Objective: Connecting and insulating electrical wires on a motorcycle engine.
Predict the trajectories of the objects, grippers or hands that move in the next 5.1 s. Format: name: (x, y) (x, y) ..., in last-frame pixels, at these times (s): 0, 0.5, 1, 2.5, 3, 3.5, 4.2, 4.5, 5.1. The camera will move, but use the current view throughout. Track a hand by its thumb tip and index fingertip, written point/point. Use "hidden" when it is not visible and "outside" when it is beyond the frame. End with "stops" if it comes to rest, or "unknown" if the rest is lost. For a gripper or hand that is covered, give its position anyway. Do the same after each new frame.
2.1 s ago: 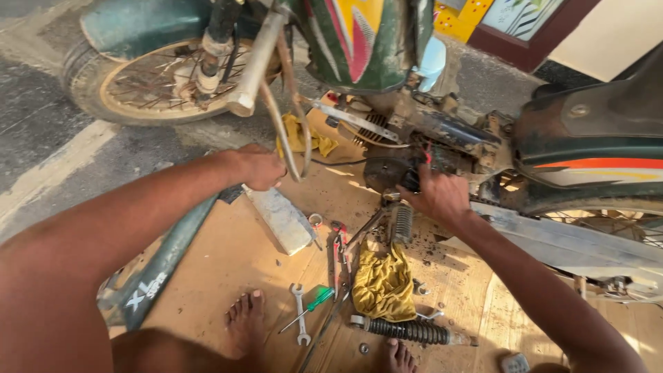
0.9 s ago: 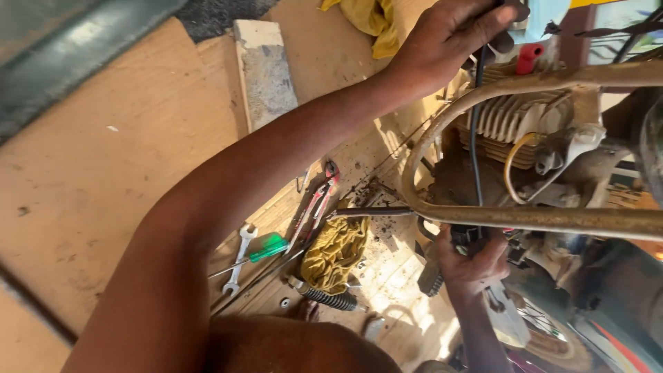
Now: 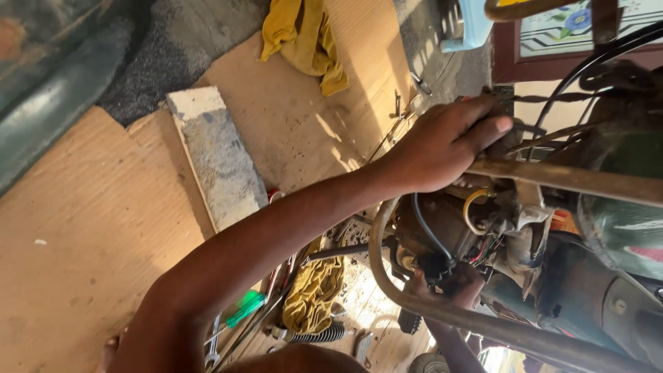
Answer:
black ignition coil unit: (440, 276) (433, 274) (437, 271) (420, 271) (423, 270) (428, 269) (437, 267) (438, 263) (426, 250)
black ignition cable: (417, 209) (421, 213) (430, 209) hidden (456, 204) (426, 190) (427, 183) (430, 208) (429, 165)
left hand: (501, 122)/(497, 139) (503, 138)/(494, 157) (509, 130)/(496, 152) (588, 148)/(600, 135) (574, 176)/(587, 184) (506, 124)/(504, 134) (538, 127)/(536, 136) (568, 147)/(561, 154) (594, 77)/(599, 67)
right hand: (419, 269)/(461, 264) (415, 272)/(470, 268) (416, 274)/(461, 267) (402, 270)/(441, 263) (405, 270)/(441, 260) (409, 267)/(446, 257) (421, 268)/(459, 262) (424, 267)/(462, 260) (412, 257)/(442, 251)

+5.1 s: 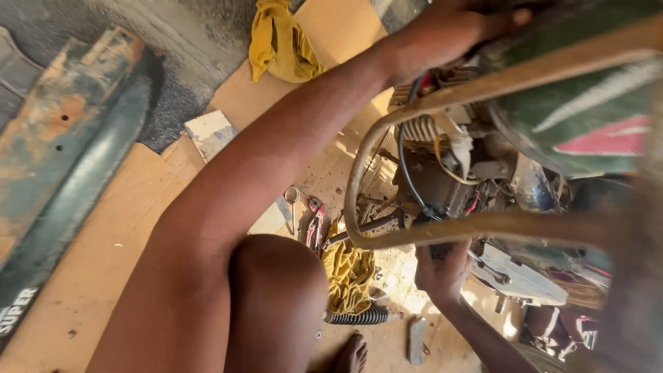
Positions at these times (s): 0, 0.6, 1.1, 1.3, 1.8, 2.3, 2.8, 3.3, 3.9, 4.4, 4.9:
black ignition coil unit: (435, 226) (419, 205) (422, 203) (418, 204) (419, 204) (410, 206) (413, 206) (399, 207) (399, 203) (399, 202) (409, 204)
black ignition cable: (400, 145) (387, 142) (370, 109) (348, 92) (362, 100) (360, 125) (324, 116) (304, 112) (319, 118) (327, 118) (316, 95)
left hand: (521, 17)/(535, 3) (490, 26)/(494, 17) outside outside outside outside (405, 21)/(387, 25) outside (374, 20)/(379, 16) (385, 26)/(391, 6) (363, 10)/outside
right hand: (423, 236)/(451, 223) (411, 217)/(441, 201) (411, 216)/(443, 199) (405, 215)/(438, 199) (407, 216)/(439, 199) (396, 216)/(432, 193) (397, 215)/(435, 195) (388, 219)/(420, 197) (389, 217)/(416, 196) (387, 215)/(416, 194) (399, 215)/(420, 204)

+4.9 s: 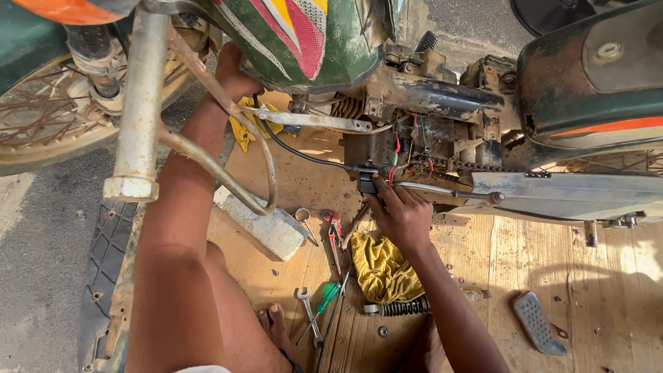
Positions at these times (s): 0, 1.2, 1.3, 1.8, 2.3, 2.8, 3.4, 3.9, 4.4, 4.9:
black ignition coil unit: (369, 181) (372, 166) (375, 162) (375, 168) (370, 175) (357, 182) (354, 188) stops
black ignition cable: (284, 145) (258, 147) (260, 147) (290, 155) (280, 151) (275, 155) (279, 150) (283, 150) (287, 159) (289, 159)
left hand: (272, 80)/(259, 45) (260, 59)/(269, 54) (274, 90)/(282, 86) (243, 69)/(247, 69) (238, 76)/(242, 77) (234, 79)/(237, 82) (242, 76)/(251, 77) (261, 91)/(260, 89) (264, 93)/(259, 84) (266, 90)/(256, 80)
right hand: (368, 195)/(376, 177) (367, 187)/(372, 167) (368, 185)/(374, 164) (370, 190)/(376, 171) (365, 187)/(371, 172) (357, 193)/(363, 183) (354, 201)/(361, 189) (360, 207)/(368, 195) stops

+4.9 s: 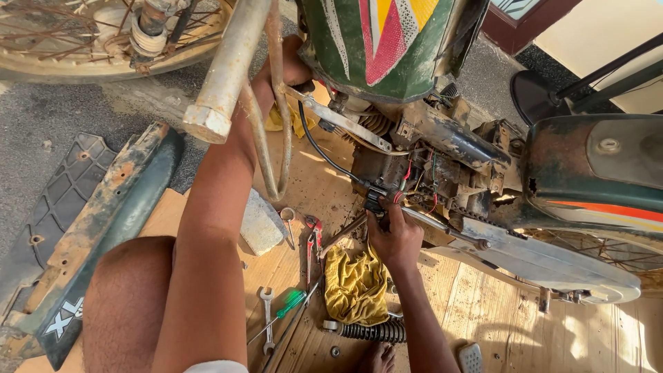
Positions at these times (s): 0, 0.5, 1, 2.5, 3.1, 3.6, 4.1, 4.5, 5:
black ignition coil unit: (376, 199) (382, 194) (392, 191) (450, 208) (470, 290) outside stops
black ignition cable: (315, 146) (324, 143) (303, 138) (281, 110) (286, 213) (339, 306) (362, 295) (379, 321) (365, 320)
red spark plug cap: hidden hidden hidden (244, 13) (230, 182) (320, 258) (407, 288) (404, 300) (401, 308)
left hand: (319, 73)/(312, 61) (309, 84)/(302, 75) (288, 106)/(280, 101) (271, 55)/(269, 64) (216, 184)/(235, 198) (302, 258)/(325, 271) (346, 275)/(350, 293) (378, 317)/(384, 322) (371, 324)/(376, 314)
right hand: (370, 214)/(382, 203) (372, 211)/(384, 201) (370, 212)/(384, 199) (385, 212)/(394, 205) (405, 229)/(416, 219) (369, 291)/(375, 256) (394, 288)/(391, 279) (406, 306)/(402, 294) (412, 315)/(396, 298)

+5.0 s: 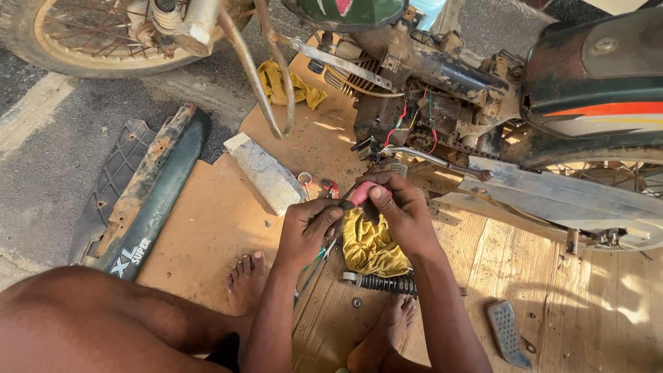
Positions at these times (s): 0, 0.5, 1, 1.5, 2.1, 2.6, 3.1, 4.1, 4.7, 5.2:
black ignition cable: (338, 211) (329, 255) (336, 277) (330, 283) (341, 284) (343, 279) (328, 271) (329, 278) (338, 212) (317, 208)
red spark plug cap: (363, 192) (360, 191) (368, 193) (368, 194) (365, 195) (368, 192) (379, 190) (368, 201) (368, 205) (354, 205)
left hand: (341, 211)/(350, 209) (340, 200)/(343, 213) (355, 201)/(364, 212) (356, 201)/(359, 208) (346, 197)/(345, 210) (354, 188)/(348, 205) (350, 199)/(348, 217) (349, 204)/(351, 213) (339, 209)/(341, 214) (322, 208)/(325, 214)
right hand: (371, 193)/(360, 186) (374, 183)/(357, 195) (383, 181)/(367, 193) (384, 185)/(369, 195) (370, 194)/(368, 193) (377, 189)/(375, 194) (377, 191)/(372, 189) (361, 198)/(361, 202) (356, 203)/(358, 203) (342, 206)/(343, 206)

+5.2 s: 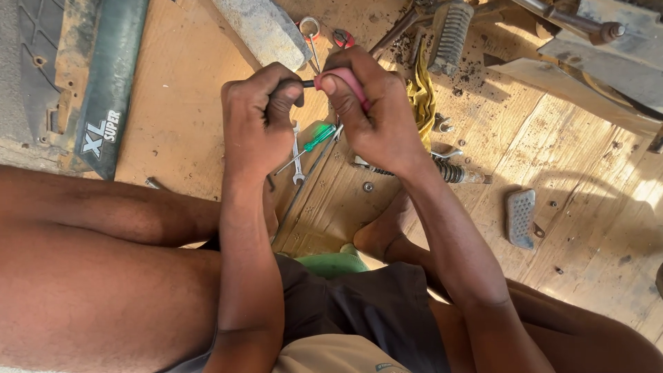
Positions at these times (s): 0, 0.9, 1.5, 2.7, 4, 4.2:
black ignition cable: (290, 86) (299, 104) (313, 117) (322, 170) (337, 44) (334, 38)
red spark plug cap: (342, 80) (335, 97) (334, 110) (359, 78) (430, 26) (438, 27)
left hand: (297, 85)/(302, 94) (298, 98)/(295, 109) (313, 107)/(314, 109) (324, 82)/(335, 102) (323, 71)/(336, 72) (322, 69)/(335, 66)
right hand: (324, 82)/(326, 81) (321, 102)/(325, 95) (333, 117)/(329, 99) (342, 70)/(347, 76) (420, 9)/(436, 18) (429, 6)/(438, 21)

